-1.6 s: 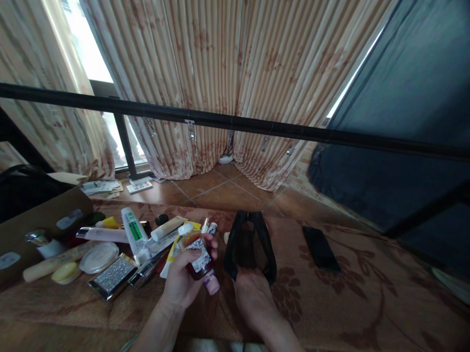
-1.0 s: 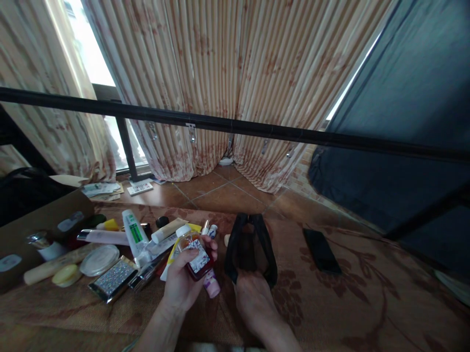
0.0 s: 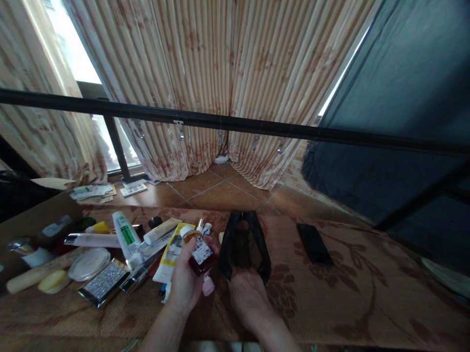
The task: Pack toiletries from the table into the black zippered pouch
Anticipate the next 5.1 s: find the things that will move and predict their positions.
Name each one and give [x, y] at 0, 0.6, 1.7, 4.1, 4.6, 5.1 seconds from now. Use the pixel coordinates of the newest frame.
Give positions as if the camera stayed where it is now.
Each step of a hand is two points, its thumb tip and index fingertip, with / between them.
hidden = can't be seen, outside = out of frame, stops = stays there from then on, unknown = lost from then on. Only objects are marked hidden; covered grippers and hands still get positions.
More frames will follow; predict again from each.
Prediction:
red glass bottle with white cap: [200, 251] [206, 244] [229, 238] [240, 246] stops
left hand: [199, 239]/[205, 239] [198, 235]/[210, 236] [243, 240]/[244, 224] unknown
right hand: [238, 279]/[227, 277] [236, 278]/[228, 275] [233, 282]/[230, 285] [235, 280]/[232, 286] [234, 279]/[229, 280] [235, 280]/[227, 273]

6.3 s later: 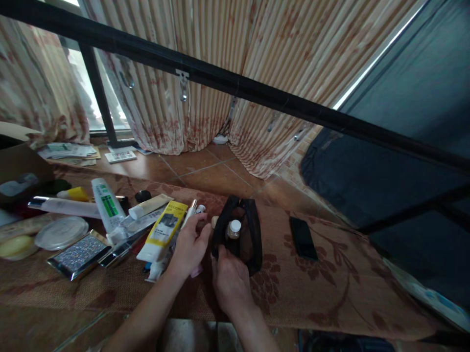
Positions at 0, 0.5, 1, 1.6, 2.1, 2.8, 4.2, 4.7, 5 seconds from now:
yellow tube with white cap: [164, 230] [164, 230] [164, 230] [164, 230] [164, 230] [164, 230] [164, 230] [169, 223] [167, 219]
left hand: [208, 224]/[208, 216] [202, 227]/[202, 218] [198, 232]/[197, 219] [190, 239]/[195, 224] [198, 239]/[194, 226] [198, 237]/[195, 222] [197, 231]/[194, 220] [177, 229]/[167, 212] [172, 223]/[164, 208]

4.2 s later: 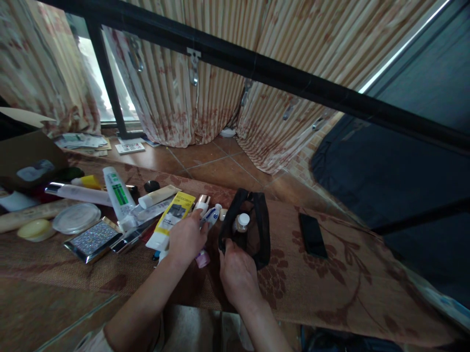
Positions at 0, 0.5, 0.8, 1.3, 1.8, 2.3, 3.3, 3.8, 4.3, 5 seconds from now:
yellow tube with white cap: [172, 219] [178, 213] [175, 209] [183, 205] [190, 209] [194, 214] [182, 208] [192, 202] [201, 201] [197, 199]
left hand: [205, 223]/[202, 212] [185, 219]/[175, 202] [180, 213]/[172, 198] [194, 208]/[184, 195] [200, 211]/[190, 205] [204, 213]/[193, 214] [181, 195]/[194, 198] [200, 210]/[204, 201] [211, 218]/[212, 215] [211, 212]/[206, 212]

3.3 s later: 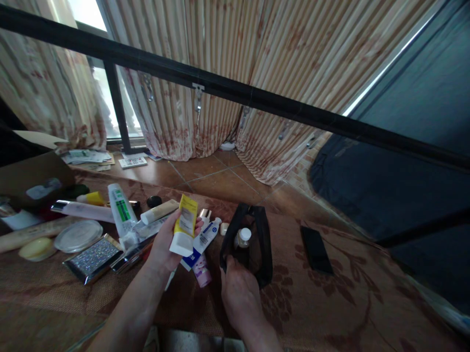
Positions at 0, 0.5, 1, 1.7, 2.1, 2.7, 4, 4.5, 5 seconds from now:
yellow tube with white cap: [185, 224] [194, 218] [204, 217] [200, 215] [200, 216] [203, 221] [209, 225] [204, 221] [202, 222]
left hand: [184, 211]/[196, 214] [202, 226]/[206, 217] [214, 234]/[214, 231] [214, 228]/[208, 228] [216, 230]/[210, 226] [210, 238]/[208, 231] [203, 226]/[205, 231] [198, 222]/[200, 227] [197, 225]/[199, 223]

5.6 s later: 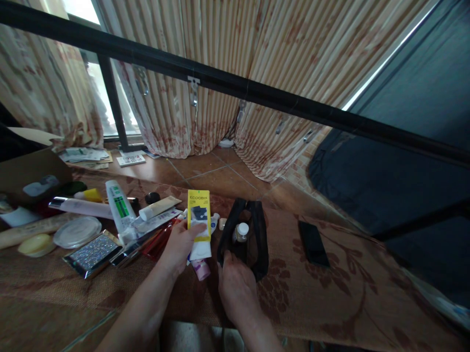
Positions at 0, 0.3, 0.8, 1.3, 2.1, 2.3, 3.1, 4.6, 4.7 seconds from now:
yellow tube with white cap: [199, 223] [201, 224] [196, 225] [197, 219] [199, 213] [199, 212] [206, 216] stops
left hand: [209, 227]/[206, 219] [208, 230]/[208, 221] [200, 228]/[202, 215] [193, 212]/[206, 209] [191, 210]/[206, 209] [192, 211]/[208, 210] [206, 215]/[213, 216] [215, 223]/[213, 218] [213, 222]/[212, 218]

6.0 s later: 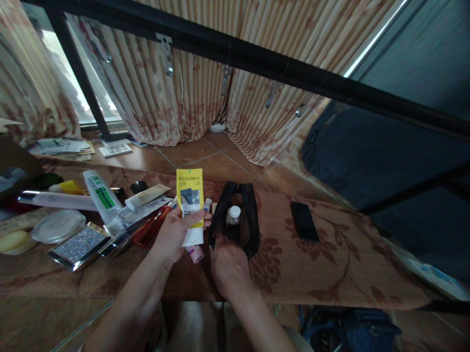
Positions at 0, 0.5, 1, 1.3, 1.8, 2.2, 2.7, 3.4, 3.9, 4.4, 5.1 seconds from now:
left hand: [209, 213]/[205, 207] [209, 213]/[204, 211] [199, 206]/[199, 204] [191, 205]/[197, 201] [192, 208]/[196, 200] [186, 203]/[194, 197] [195, 211]/[198, 200] [179, 201]/[194, 197] stops

